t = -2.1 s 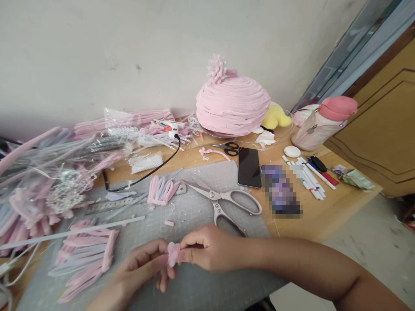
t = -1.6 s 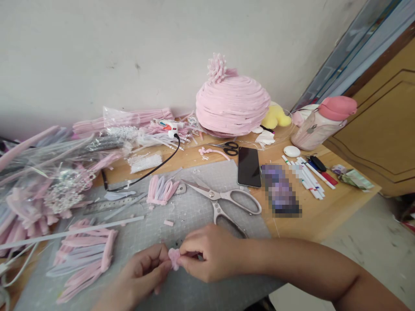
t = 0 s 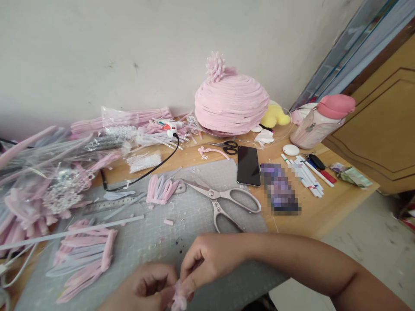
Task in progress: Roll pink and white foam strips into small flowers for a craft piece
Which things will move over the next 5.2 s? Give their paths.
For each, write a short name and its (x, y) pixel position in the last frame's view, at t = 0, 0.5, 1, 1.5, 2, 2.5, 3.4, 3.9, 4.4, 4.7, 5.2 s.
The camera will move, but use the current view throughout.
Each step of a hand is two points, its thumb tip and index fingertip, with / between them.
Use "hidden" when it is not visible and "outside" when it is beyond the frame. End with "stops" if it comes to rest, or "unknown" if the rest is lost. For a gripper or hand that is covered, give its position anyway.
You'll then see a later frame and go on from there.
small pink pipe-cleaner flower: (179, 296) (178, 290) (174, 303) (176, 275) (170, 247) (173, 249) (162, 255) (176, 279) (161, 262) (162, 259) (162, 257)
left hand: (189, 292)/(174, 310) (183, 276)/(179, 295) unknown
right hand: (183, 297)/(190, 301) (180, 291)/(186, 295) (175, 304)/(181, 309) (172, 272)/(178, 282) (176, 253)/(175, 264) (177, 259)/(175, 265) (181, 257)/(177, 249) (194, 251)/(193, 256) (295, 187)/(280, 185) (303, 190)/(283, 185) (190, 253)/(176, 246)

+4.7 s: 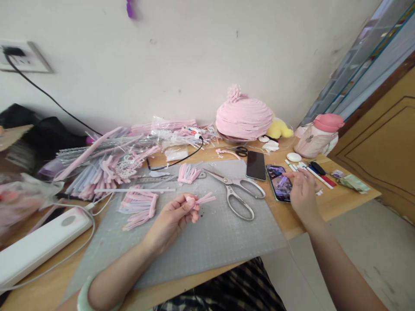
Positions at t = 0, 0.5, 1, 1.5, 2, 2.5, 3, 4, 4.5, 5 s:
left hand: (198, 201)/(198, 200) (196, 203)/(202, 195) (194, 202)/(199, 200) (198, 204)/(196, 207) (192, 198)/(191, 206) (194, 201)/(192, 207) (193, 198)/(189, 208) (196, 207)/(191, 214) (187, 195)/(194, 194) (194, 205)/(195, 203)
right hand: (297, 177)/(283, 176) (214, 200)/(205, 196) (209, 203)/(204, 199) (207, 203)/(204, 207) (200, 200)/(196, 197) (199, 202)/(192, 206) (201, 198)/(194, 193) (205, 206)/(207, 212) (207, 191)/(212, 206) (201, 199)/(209, 214)

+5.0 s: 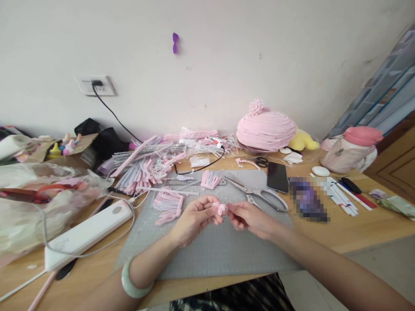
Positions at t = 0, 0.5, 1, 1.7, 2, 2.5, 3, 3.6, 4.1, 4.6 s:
small pink pipe-cleaner flower: (221, 209) (222, 209) (219, 209) (227, 220) (222, 212) (227, 217) (216, 203) (214, 200) (212, 193) hidden
pink flower with curved stem: (248, 162) (248, 162) (248, 162) (248, 162) (248, 162) (248, 162) (244, 159) (246, 157) (247, 170) (245, 175)
left hand: (220, 208)/(220, 207) (220, 206)/(222, 205) (215, 205)/(218, 206) (222, 231)/(228, 235) (222, 217)/(223, 216) (217, 229)/(230, 225) (222, 205)/(218, 204) (213, 198)/(214, 196) (212, 193)/(213, 191) unknown
right hand: (225, 204)/(231, 219) (224, 201)/(227, 217) (234, 214)/(228, 207) (233, 216)/(239, 221) (232, 212)/(240, 218) (230, 211)/(239, 217) (250, 160)/(248, 163) (245, 160)/(244, 161) (248, 171)/(248, 167) (245, 178)/(245, 178)

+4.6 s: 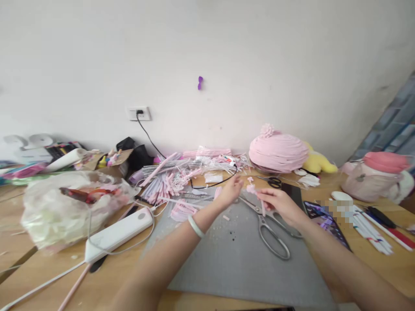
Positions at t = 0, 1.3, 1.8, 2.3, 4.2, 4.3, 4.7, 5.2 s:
small pink pipe-cleaner flower: hidden (248, 180) (248, 180) (245, 170) hidden hidden hidden hidden
pink flower with curved stem: (255, 194) (267, 185) stops
short white pipe-cleaner strip: hidden hidden hidden hidden hidden hidden (155, 165) (141, 154)
right hand: (255, 197)/(255, 197) (243, 206)/(240, 208) (241, 196)/(239, 200) (245, 175)/(244, 177) (226, 220)/(225, 226) (228, 221)/(228, 227) (231, 228)/(232, 235) (228, 226)/(227, 233)

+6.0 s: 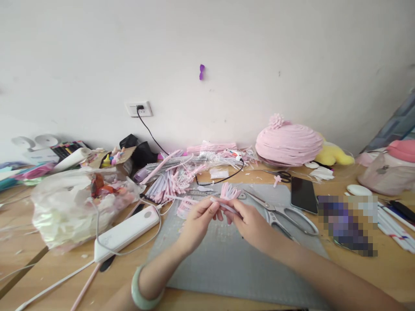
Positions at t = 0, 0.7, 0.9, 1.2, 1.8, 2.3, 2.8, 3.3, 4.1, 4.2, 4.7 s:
long white pipe-cleaner strip: (194, 196) (196, 193) (207, 176) (235, 182) (234, 185) (235, 187) (212, 181) (243, 200) (242, 197) (242, 196) (256, 241)
short white pipe-cleaner strip: (224, 205) (231, 202) (230, 202) (226, 199) (223, 211) (221, 212) (221, 210) (223, 207) (221, 205) (221, 205) (234, 224)
left hand: (219, 202)/(228, 203) (187, 192)/(190, 194) (199, 187)/(200, 194) (230, 204)/(228, 208) (223, 202)/(225, 207) (221, 202)/(227, 207) (215, 199)/(222, 200) (228, 208)/(225, 219) (228, 208)/(223, 219) (227, 208)/(223, 218) (236, 236)/(231, 244)
right hand: (226, 210)/(221, 212) (231, 200)/(226, 211) (231, 199)/(226, 213) (229, 204)/(227, 219) (224, 212)/(225, 230) (222, 213)/(225, 231) (223, 212)/(225, 230) (225, 210)/(227, 228) (223, 214)/(226, 226) (225, 217)/(229, 228) (235, 230)/(240, 233)

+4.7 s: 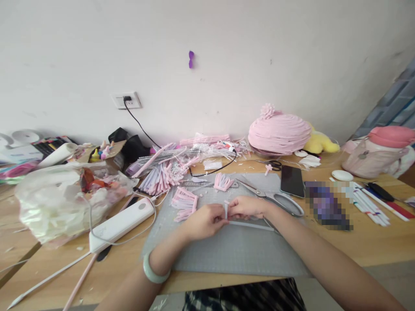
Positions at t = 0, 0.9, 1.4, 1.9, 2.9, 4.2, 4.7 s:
long white pipe-cleaner strip: (247, 225) (235, 184) (246, 218) (245, 215) (232, 186) (231, 185) (234, 218)
short white pipe-cleaner strip: (226, 210) (216, 198) (223, 206) (225, 204) (216, 198) (218, 197) (224, 206)
left hand: (228, 221)/(224, 228) (212, 194)/(214, 195) (224, 216)/(220, 218) (222, 212)/(221, 213) (211, 194)/(214, 193) (210, 193)/(216, 192) (216, 214)/(219, 218)
right hand: (228, 216)/(233, 218) (217, 206)/(215, 215) (226, 201)/(233, 208) (228, 198)/(229, 205) (222, 205)/(215, 207) (223, 202)/(228, 215) (225, 199)/(229, 207)

